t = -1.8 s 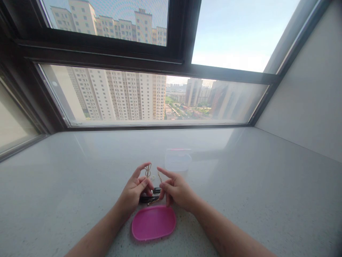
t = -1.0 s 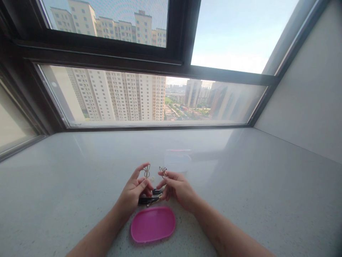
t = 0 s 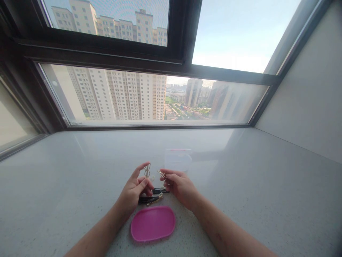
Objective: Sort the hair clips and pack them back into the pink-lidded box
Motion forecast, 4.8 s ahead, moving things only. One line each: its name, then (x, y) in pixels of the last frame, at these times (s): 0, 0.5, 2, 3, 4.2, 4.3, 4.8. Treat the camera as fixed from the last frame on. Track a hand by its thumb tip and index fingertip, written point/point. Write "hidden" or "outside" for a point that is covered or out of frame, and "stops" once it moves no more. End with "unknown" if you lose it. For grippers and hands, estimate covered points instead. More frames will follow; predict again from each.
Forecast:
right hand: (167, 176)/(161, 171) (164, 181)/(166, 177) (162, 181)/(164, 164) (160, 185)/(162, 164) (161, 184)/(161, 163) (161, 184)/(161, 163) (161, 185)/(158, 167)

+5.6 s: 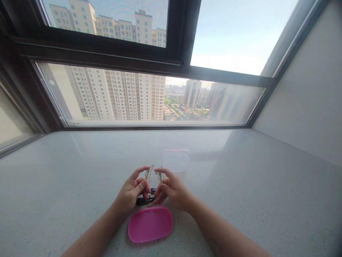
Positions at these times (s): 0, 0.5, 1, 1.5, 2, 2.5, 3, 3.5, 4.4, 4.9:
gold bunny-shaped hair clip: (148, 174) (149, 176) (150, 178) (152, 180) (151, 180) (143, 173) stops
left hand: (148, 180)/(150, 168) (149, 182)/(151, 170) (151, 184)/(152, 169) (153, 188)/(157, 172) (153, 187)/(155, 171) (146, 179)/(146, 165) (147, 182)/(149, 168) (152, 185)/(149, 168) (149, 181)/(148, 166) (148, 178)/(147, 166)

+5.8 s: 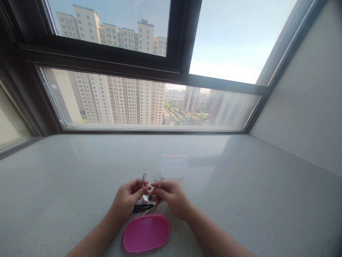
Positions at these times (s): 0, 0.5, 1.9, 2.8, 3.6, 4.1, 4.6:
gold bunny-shaped hair clip: (159, 183) (160, 183) (160, 177) (156, 182) (151, 193) (151, 190) (156, 180)
left hand: (148, 187)/(149, 184) (147, 187)/(147, 186) (144, 185)/(143, 182) (143, 179)/(144, 182) (150, 189)/(150, 190) (148, 185)/(148, 186) (148, 187)/(148, 184)
right hand: (154, 192)/(151, 188) (156, 193)/(154, 189) (160, 183)/(158, 184) (158, 186)/(159, 186) (151, 203)/(152, 195) (151, 200)/(150, 199) (156, 187)/(155, 189)

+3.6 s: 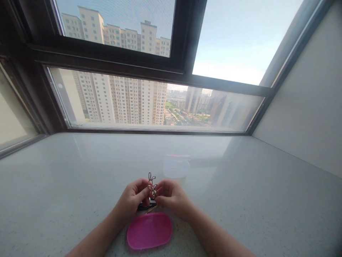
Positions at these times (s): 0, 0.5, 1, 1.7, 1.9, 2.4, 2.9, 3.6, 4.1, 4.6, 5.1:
gold bunny-shaped hair clip: (151, 181) (148, 177) (149, 178) (154, 181) (155, 182) (153, 182) (145, 176) (147, 177) (146, 178) (146, 178) (144, 179)
gold bunny-shaped hair clip: (154, 191) (154, 189) (159, 179) (159, 183) (159, 183) (160, 179) (164, 175) (165, 175) (165, 175) (164, 176) (164, 178)
left hand: (153, 188)/(153, 189) (151, 183)/(151, 184) (151, 185)/(151, 183) (154, 190)/(155, 189) (155, 193)/(156, 193) (154, 190)/(157, 191) (148, 183)/(151, 181) (150, 185)/(152, 184) (151, 185)/(151, 186) (150, 186)/(148, 189) (150, 187)/(146, 187)
right hand: (154, 201)/(155, 193) (155, 199)/(153, 197) (159, 186)/(158, 187) (157, 190)/(156, 195) (157, 190)/(156, 194) (158, 187)/(156, 187) (163, 180)/(158, 182) (163, 180)/(160, 184) (162, 183)/(161, 185) (161, 185)/(163, 186) (161, 187)/(164, 186)

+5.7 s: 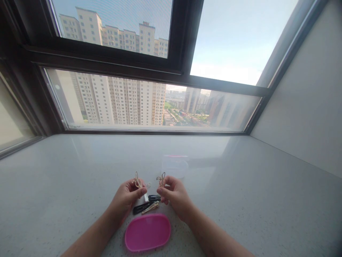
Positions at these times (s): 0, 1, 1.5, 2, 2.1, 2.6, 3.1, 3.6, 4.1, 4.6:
gold bunny-shaped hair clip: (138, 181) (136, 183) (139, 180) (142, 178) stops
gold bunny-shaped hair clip: (161, 180) (162, 179) (167, 178) (170, 177) stops
left hand: (148, 189)/(144, 189) (147, 186)/(141, 188) (148, 186)/(146, 193) (147, 182)/(145, 196) (146, 181)/(145, 197) (145, 181)/(144, 196) (145, 180)/(144, 194) stops
right hand: (158, 190)/(163, 188) (159, 187)/(164, 186) (160, 186)/(163, 190) (163, 181)/(160, 190) (164, 180)/(160, 190) (166, 180)/(166, 194) (164, 185)/(168, 195) (164, 186)/(169, 195) (166, 184)/(171, 193) (165, 184)/(170, 192)

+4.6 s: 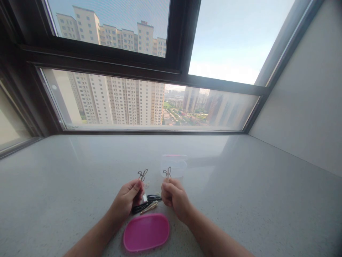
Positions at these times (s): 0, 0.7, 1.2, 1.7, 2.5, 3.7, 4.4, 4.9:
gold bunny-shaped hair clip: (168, 174) (162, 179) (160, 181) (155, 182) (160, 181) (161, 183) (153, 192) (155, 195)
left hand: (142, 181)/(143, 192) (143, 181)/(149, 188) (146, 183)/(149, 189) (146, 184)/(150, 187) (149, 190)/(148, 190) (147, 185)/(149, 187) (144, 186)/(146, 187) (142, 185)/(145, 185)
right hand: (163, 184)/(169, 191) (160, 186)/(162, 193) (162, 184)/(163, 195) (158, 186)/(150, 197) (154, 193)/(157, 194) (155, 190)/(151, 190) (153, 195)/(151, 193) (153, 201)/(151, 195)

